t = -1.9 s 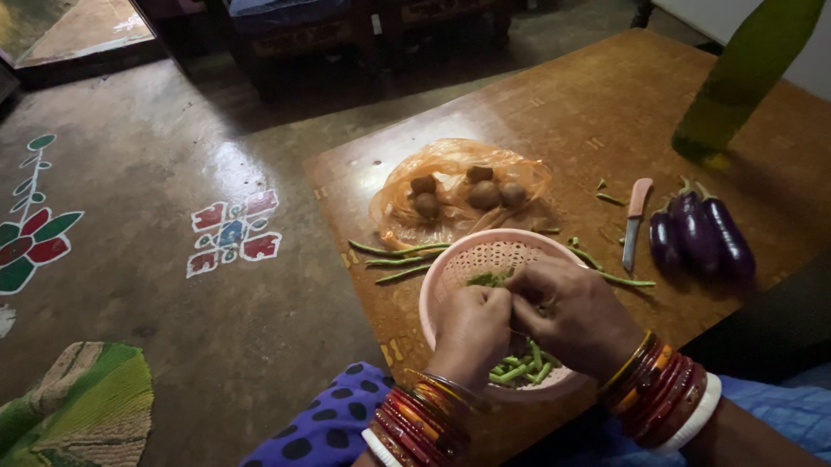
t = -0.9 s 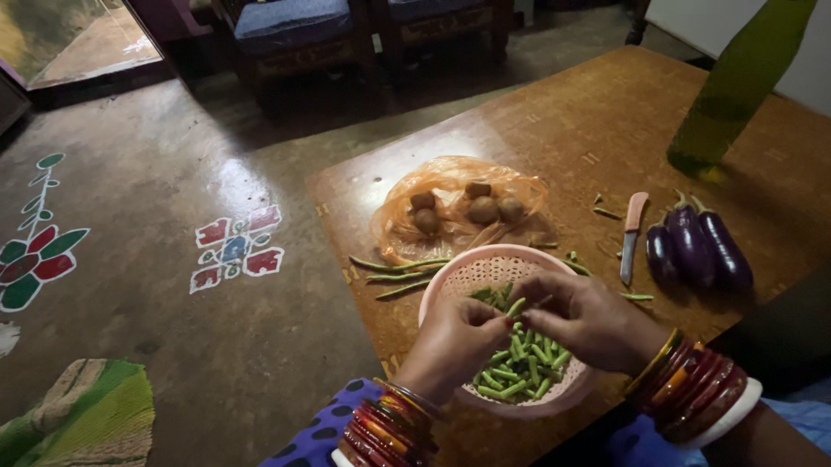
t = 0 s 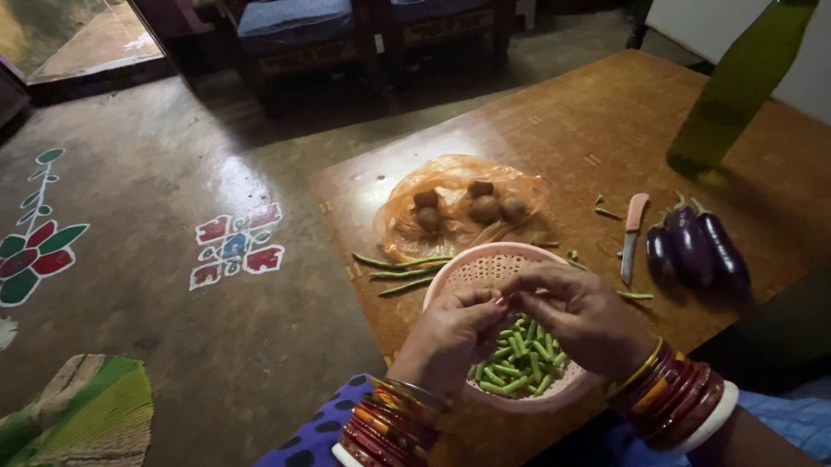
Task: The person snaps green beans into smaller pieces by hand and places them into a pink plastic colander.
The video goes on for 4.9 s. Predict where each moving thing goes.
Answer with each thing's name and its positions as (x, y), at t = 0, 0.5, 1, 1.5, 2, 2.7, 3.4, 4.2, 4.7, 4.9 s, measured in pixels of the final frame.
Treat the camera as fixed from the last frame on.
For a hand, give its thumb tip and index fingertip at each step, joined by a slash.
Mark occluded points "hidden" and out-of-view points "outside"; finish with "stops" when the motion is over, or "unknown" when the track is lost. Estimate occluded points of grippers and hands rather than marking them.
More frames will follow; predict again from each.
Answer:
long green bean: (403, 274) (403, 274) (403, 274) (447, 241) (480, 189) (496, 282) (505, 292) (491, 285) (515, 292) (508, 290)
left hand: (501, 303)/(510, 301) (490, 310)/(496, 322) (430, 227)/(435, 234) (443, 250)/(448, 254) (430, 238)/(419, 216) (502, 292)/(503, 268) (507, 297)/(518, 311) (486, 288)/(489, 259) (506, 304)/(514, 327) (498, 298)/(504, 328)
right hand: (516, 300)/(497, 296) (515, 307)/(487, 283) (563, 206)/(560, 198) (574, 238)/(583, 240) (541, 181)/(532, 173) (523, 283)/(511, 274) (514, 306)/(505, 290) (567, 240)/(571, 207) (530, 280)/(514, 278) (524, 289)/(511, 285)

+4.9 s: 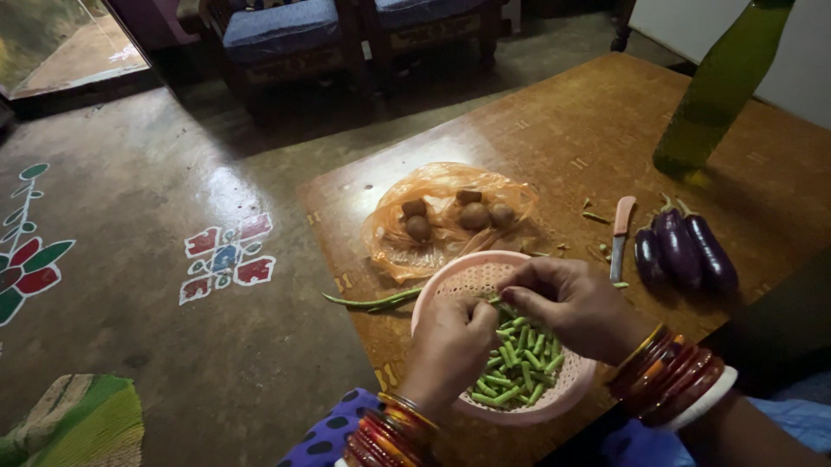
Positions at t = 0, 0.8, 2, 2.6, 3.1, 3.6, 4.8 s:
left hand: (487, 308)/(494, 337) (484, 319)/(497, 336) (479, 312)/(488, 337) (492, 323)/(514, 311) (461, 305)/(474, 317) (488, 319)/(502, 337) (468, 305)/(479, 330)
right hand: (512, 298)/(500, 293) (510, 297)/(495, 301) (516, 304)/(502, 296) (511, 310)/(495, 315) (510, 299)/(500, 296) (521, 291)/(503, 293) (499, 306)/(489, 294)

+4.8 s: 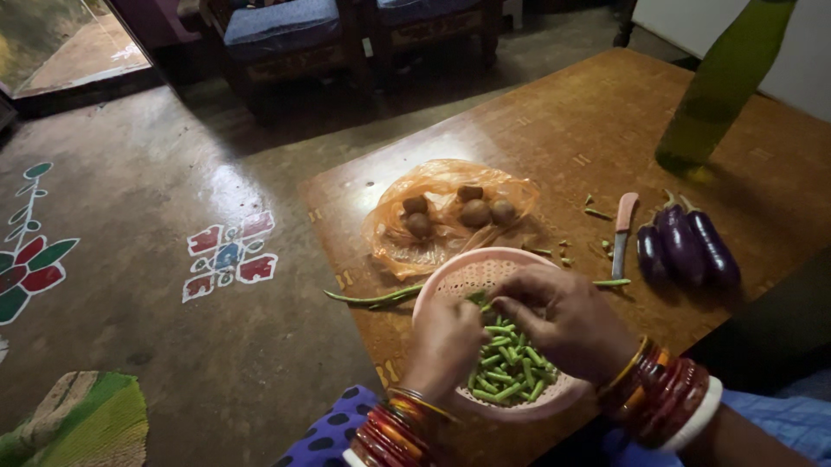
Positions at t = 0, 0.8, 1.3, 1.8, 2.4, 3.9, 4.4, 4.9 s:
long green bean: (484, 307) (493, 310) (490, 305) (495, 310) (486, 307) (503, 319) (496, 310) (488, 316)
left hand: (469, 306)/(480, 330) (486, 317)/(498, 339) (473, 312)/(490, 313) (485, 320)/(500, 338) (462, 308)/(477, 301) (507, 327)/(517, 338) (489, 316)/(502, 337) (472, 304)/(486, 300)
right hand: (499, 307)/(489, 295) (507, 307)/(498, 301) (507, 310)/(498, 305) (516, 304)/(505, 303) (510, 318)/(500, 313) (516, 320)/(498, 314) (512, 315)/(501, 309) (518, 328)/(499, 320)

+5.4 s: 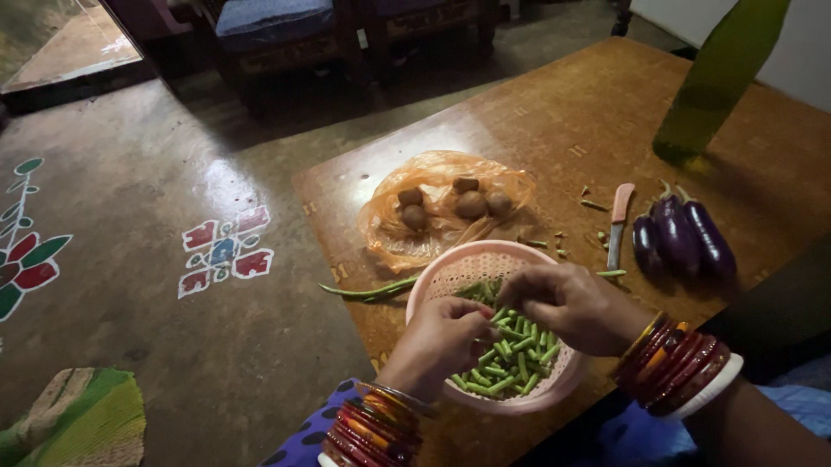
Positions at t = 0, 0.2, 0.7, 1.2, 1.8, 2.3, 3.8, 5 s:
long green bean: (499, 314) (500, 311) (498, 313) (496, 269) (521, 203) hidden hidden hidden
long curved green bean: (371, 292) (371, 292) (371, 292) (371, 292) (371, 292) (410, 268) (487, 263) (486, 262)
left hand: (489, 313)/(493, 317) (499, 321)/(499, 338) (498, 320)/(501, 329) (457, 316)/(466, 319) (422, 244)/(433, 244) (397, 268)/(401, 264) (461, 308)/(471, 248) (472, 273)/(474, 265)
right hand: (521, 314)/(504, 309) (523, 311)/(503, 302) (501, 321)/(498, 311) (512, 271)/(491, 265) (544, 211)/(529, 207) (553, 203)/(545, 193) (448, 315)/(432, 311) (511, 268)/(502, 249)

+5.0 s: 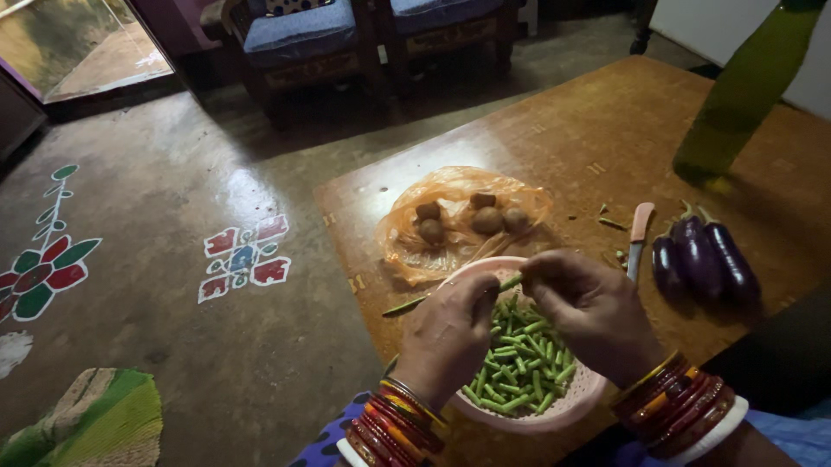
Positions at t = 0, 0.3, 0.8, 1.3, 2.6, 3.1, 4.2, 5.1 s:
long curved green bean: (509, 282) (512, 290) (500, 324) (504, 313) (502, 301) (519, 304) (507, 317) (516, 307)
left hand: (495, 292)/(496, 284) (516, 291)/(516, 283) (509, 297)/(514, 288) (505, 277)/(523, 274) (470, 278)/(482, 294) (506, 308)/(506, 279) (510, 306)/(535, 303) (508, 311)/(514, 318)
right hand: (534, 288)/(525, 269) (527, 294)/(516, 275) (525, 313)/(500, 286) (516, 295)/(519, 282) (533, 306)/(529, 301) (535, 301)/(515, 298) (524, 314)/(497, 305) (530, 298)/(521, 295)

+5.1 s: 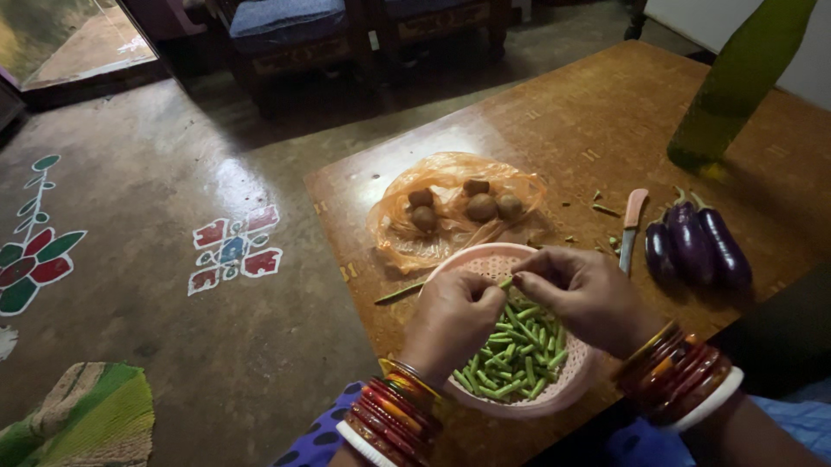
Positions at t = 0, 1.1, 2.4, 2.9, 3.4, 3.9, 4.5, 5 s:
long curved green bean: (506, 282) (498, 288) (474, 294) (507, 290) (488, 297) (513, 284) (489, 298) (503, 292)
left hand: (500, 292)/(505, 299) (491, 291)/(487, 315) (446, 275)/(461, 299) (496, 301)/(514, 306) (461, 279)/(472, 304) (494, 306)/(503, 326) (459, 283)/(473, 298) (495, 309)/(499, 329)
right hand: (521, 280)/(512, 278) (513, 291)/(507, 281) (510, 304)/(502, 295) (530, 286)/(510, 279) (518, 303)/(507, 295) (541, 273)/(524, 270) (516, 301)/(504, 283) (526, 285)/(510, 277)

